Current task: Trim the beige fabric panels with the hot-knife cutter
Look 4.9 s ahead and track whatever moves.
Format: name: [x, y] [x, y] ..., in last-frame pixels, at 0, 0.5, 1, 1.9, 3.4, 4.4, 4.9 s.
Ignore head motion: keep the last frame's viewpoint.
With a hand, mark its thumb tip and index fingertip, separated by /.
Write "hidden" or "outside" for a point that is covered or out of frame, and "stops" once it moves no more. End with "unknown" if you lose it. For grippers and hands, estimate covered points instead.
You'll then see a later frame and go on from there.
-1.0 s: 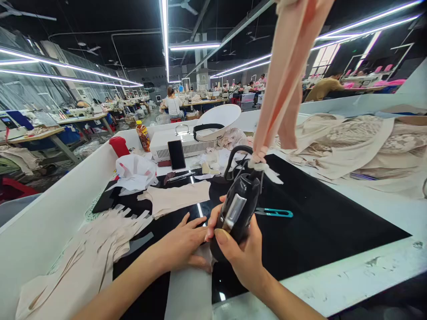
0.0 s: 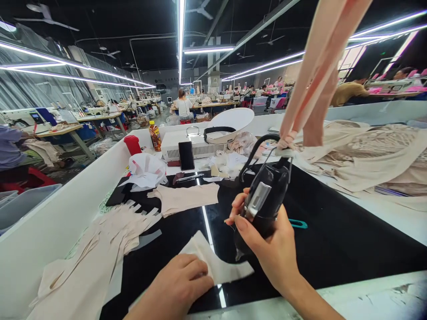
black hot-knife cutter: [263, 201] [266, 220] [271, 217] [233, 187] [248, 199] [255, 200] [248, 203]
beige fabric panel: [202, 260] [202, 277] [205, 274] [208, 272] [201, 280] [202, 265] [199, 266]
left hand: [202, 278]/[213, 288] [205, 254]/[216, 251] [210, 252]/[215, 250] [207, 251]/[214, 251] [202, 259]/[212, 258] [214, 274]/[222, 270] [215, 274]/[224, 272]
right hand: [231, 212]/[243, 202] [236, 231]/[243, 208] [243, 225]/[251, 206] [211, 198]/[222, 188] [222, 209]/[232, 193] [227, 211]/[238, 200] [220, 214]/[232, 202]

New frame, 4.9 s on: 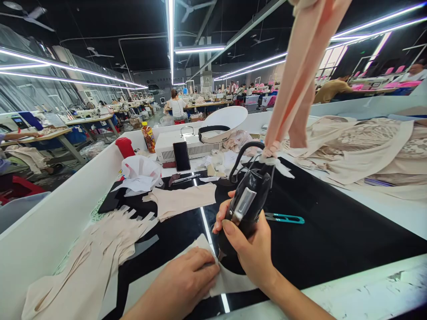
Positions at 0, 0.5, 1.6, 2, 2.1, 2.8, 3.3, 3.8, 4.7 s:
black hot-knife cutter: [246, 203] [244, 206] [318, 232] [307, 222] [297, 219] [271, 219] [257, 215] [247, 209] [283, 173]
beige fabric panel: [199, 271] [199, 273] [171, 280] [171, 279] [171, 279] [168, 278] [167, 279] [166, 280] [189, 288]
left hand: [216, 278]/[225, 275] [217, 278]/[226, 278] [226, 290]/[234, 285] [222, 288]/[235, 284] [222, 288]/[235, 284] [218, 285]/[232, 280] [219, 288]/[233, 282] [217, 292]/[234, 282] [205, 229]/[208, 234]
right hand: [219, 216]/[230, 202] [218, 217]/[226, 208] [262, 242]/[276, 218] [256, 233]/[266, 213] [249, 232]/[259, 213] [232, 231]/[245, 214] [225, 225]/[237, 208] [220, 219]/[228, 214] [223, 268]/[217, 257]

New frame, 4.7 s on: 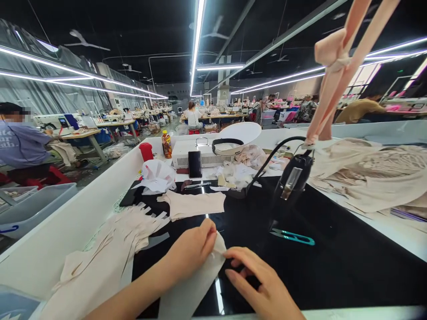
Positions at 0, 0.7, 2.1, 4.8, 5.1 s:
beige fabric panel: [195, 283] [196, 204] stops
beige fabric panel: hidden hidden [107, 271] [95, 281] [143, 298]
left hand: [213, 234]/[215, 239] [177, 193]/[181, 190] [101, 245]/[103, 249] [81, 230]/[94, 229] [162, 246]/[167, 255]
right hand: [228, 271]/[222, 261] [214, 194]/[213, 193] [204, 289]/[198, 293] unknown

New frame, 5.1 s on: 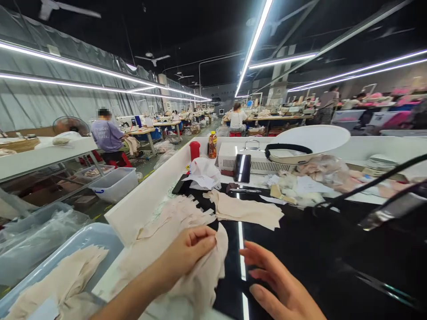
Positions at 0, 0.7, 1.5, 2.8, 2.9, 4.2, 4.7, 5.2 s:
black hot-knife cutter: [394, 218] [394, 218] [394, 218] [394, 218] [394, 218] [399, 266] [399, 265] [395, 264]
beige fabric panel: [200, 276] [241, 279] [233, 256] [222, 253] [223, 254] [227, 262] stops
left hand: [220, 237]/[218, 248] [246, 242]/[229, 259] [272, 303]/[261, 282] [245, 281]/[252, 275] [247, 284]/[254, 277] [284, 307]/[282, 314] [281, 302]/[278, 312] [281, 300]/[281, 311]
right hand: [248, 281]/[241, 242] [240, 306]/[245, 310] [275, 250]/[251, 237] unknown

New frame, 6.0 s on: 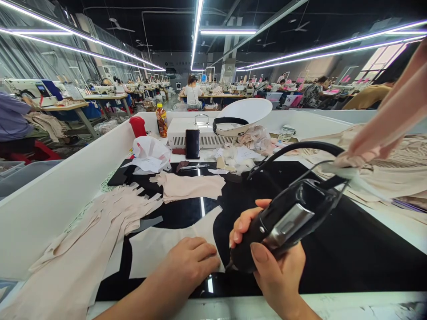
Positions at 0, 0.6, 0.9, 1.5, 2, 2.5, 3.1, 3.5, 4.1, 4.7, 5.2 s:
black hot-knife cutter: [288, 224] [291, 218] [284, 218] [280, 218] [280, 197] [282, 186] [281, 191] [279, 191] [288, 195] [289, 195] [281, 194]
beige fabric panel: [173, 244] [172, 244] [173, 244] [172, 244] [173, 244] [170, 248] [166, 253] stops
right hand: [252, 239]/[259, 207] [253, 232]/[260, 203] [246, 231]/[255, 204] [243, 230]/[252, 206] [244, 215]/[260, 195] [251, 191]/[268, 182] [250, 193]/[265, 183] [250, 194]/[262, 183] [257, 196]/[268, 184] [257, 196]/[270, 185] [250, 197]/[264, 187]

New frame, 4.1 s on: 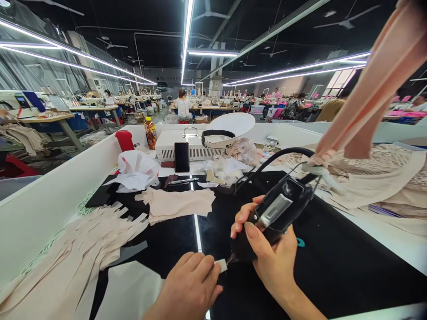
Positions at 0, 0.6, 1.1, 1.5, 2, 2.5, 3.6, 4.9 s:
black hot-knife cutter: [276, 212] [278, 212] [270, 211] [273, 214] [275, 216] [275, 217] [263, 211] [269, 227]
left hand: [221, 281]/[220, 267] [220, 281]/[220, 268] [212, 277]/[217, 272] [203, 278]/[213, 282] [206, 283]/[213, 280] stops
right hand: [244, 217]/[254, 203] [245, 217]/[257, 204] [238, 218]/[252, 207] [240, 222]/[253, 210] [241, 223]/[254, 213] [242, 223]/[255, 211] [232, 218]/[244, 206] [238, 234]/[247, 215]

